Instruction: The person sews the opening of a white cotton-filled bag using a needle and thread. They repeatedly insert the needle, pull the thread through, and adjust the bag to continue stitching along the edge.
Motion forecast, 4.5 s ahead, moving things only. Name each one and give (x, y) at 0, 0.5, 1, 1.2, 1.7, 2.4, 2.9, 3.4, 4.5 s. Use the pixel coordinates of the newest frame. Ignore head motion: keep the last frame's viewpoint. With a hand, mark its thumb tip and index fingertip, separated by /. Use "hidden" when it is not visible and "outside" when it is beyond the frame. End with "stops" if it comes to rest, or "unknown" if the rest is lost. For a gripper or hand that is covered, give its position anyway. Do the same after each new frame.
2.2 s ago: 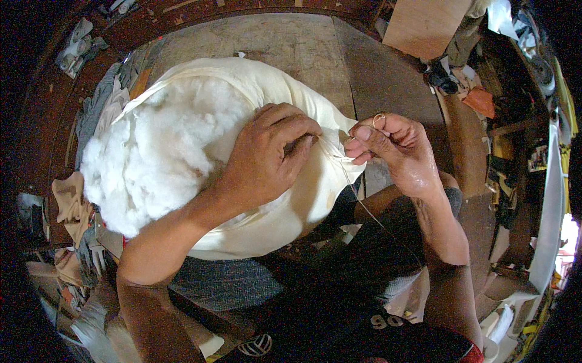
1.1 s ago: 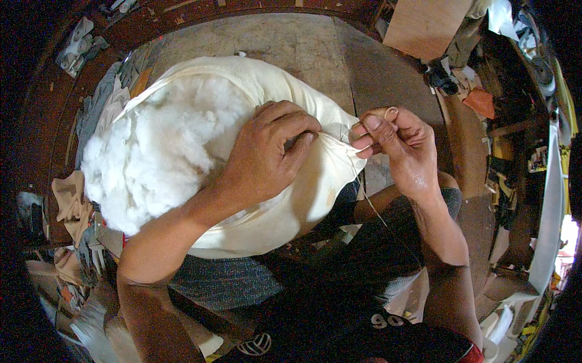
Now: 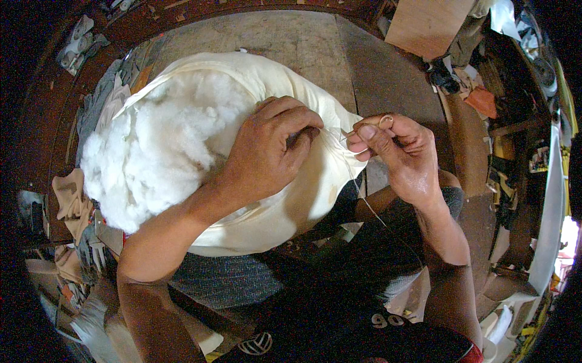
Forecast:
white cotton-filled fabric bag: (218, 151) (216, 150) (215, 151) (216, 152) (213, 153) (219, 152) (220, 152) (215, 152) (260, 138)
sewing needle with white thread: (353, 133) (344, 134) (349, 118) (338, 120) (322, 125) (454, 216) (415, 258) (405, 271) (403, 156)
left hand: (305, 135)/(314, 125) (312, 131)/(314, 125) (313, 128)/(314, 123) (315, 128)/(316, 124) (313, 122)/(315, 117) (320, 122)/(311, 120) (315, 119)/(308, 117) (309, 113)/(300, 112) (361, 116)/(361, 97)
right hand: (367, 129)/(356, 132) (354, 127)/(343, 137) (363, 108)/(351, 108) (354, 118)/(341, 119) (349, 160)/(333, 146) (495, 227)/(494, 219) (446, 296)/(446, 299) (436, 315)/(439, 314) (405, 58)/(398, 49)

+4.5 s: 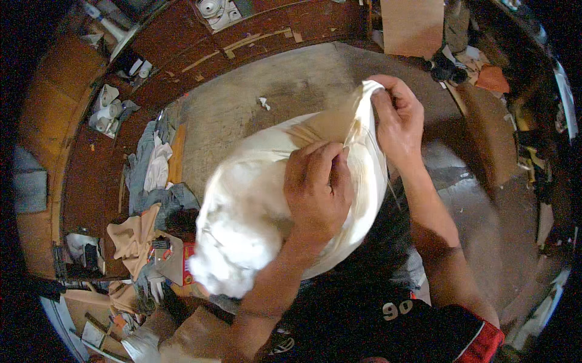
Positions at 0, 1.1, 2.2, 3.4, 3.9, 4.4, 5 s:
white cotton-filled fabric bag: (277, 191) (340, 206) (337, 200) (307, 154) (292, 185) (295, 190) (283, 178)
sewing needle with white thread: (387, 180) (429, 234) hidden (415, 200) hidden hidden hidden
left hand: (343, 161)/(337, 148) (397, 112)/(395, 119) (399, 100)/(395, 100) (218, 119)/(214, 114) (216, 186)/(210, 170) (222, 184)/(222, 177) (204, 171)/(209, 174)
right hand: (375, 95)/(368, 88) (412, 174)/(415, 166) (399, 212)/(388, 198) (369, 196)/(360, 191) (400, 236)/(394, 226) (334, 237)/(336, 209) (261, 209)/(255, 198)

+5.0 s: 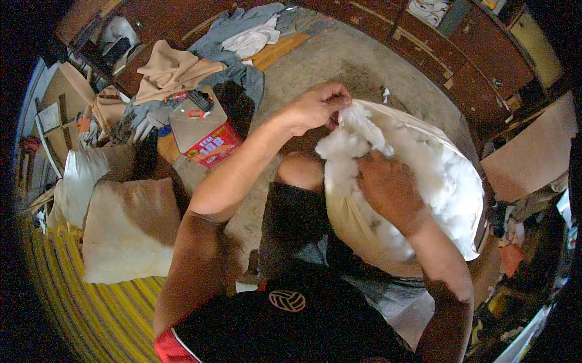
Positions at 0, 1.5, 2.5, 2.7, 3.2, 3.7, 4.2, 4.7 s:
white cotton-filled fabric bag: (405, 181) (410, 193) (432, 211) (443, 218) (447, 220) (439, 222) (421, 216) (431, 219)
sewing needle with white thread: hidden hidden (466, 309) (467, 323) (451, 333) hidden hidden hidden
left hand: (351, 102)/(350, 108) (351, 210)/(358, 185) (426, 253)/(442, 240) (428, 272)/(444, 260) (431, 270)/(442, 262) (455, 224)/(468, 223) (448, 203)/(448, 198) (442, 205)/(453, 201)
right hand: (358, 178)/(362, 165) (489, 311)/(493, 299) (464, 309)/(468, 304) (464, 351)/(468, 348) outside (444, 276)/(451, 268) (425, 257)/(433, 243) (456, 258)/(461, 248)

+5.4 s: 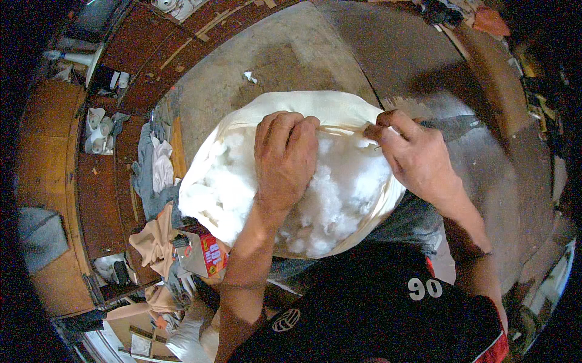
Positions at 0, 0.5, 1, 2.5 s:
white cotton-filled fabric bag: (291, 172) (296, 175) (313, 171) (308, 173)
left hand: (310, 131)/(315, 119) (329, 139)/(333, 125) (337, 143)/(343, 134) (360, 176)/(366, 165)
right hand: (381, 143)/(371, 130) (391, 155)/(377, 137) (423, 154)/(414, 138) (400, 187)/(395, 178)

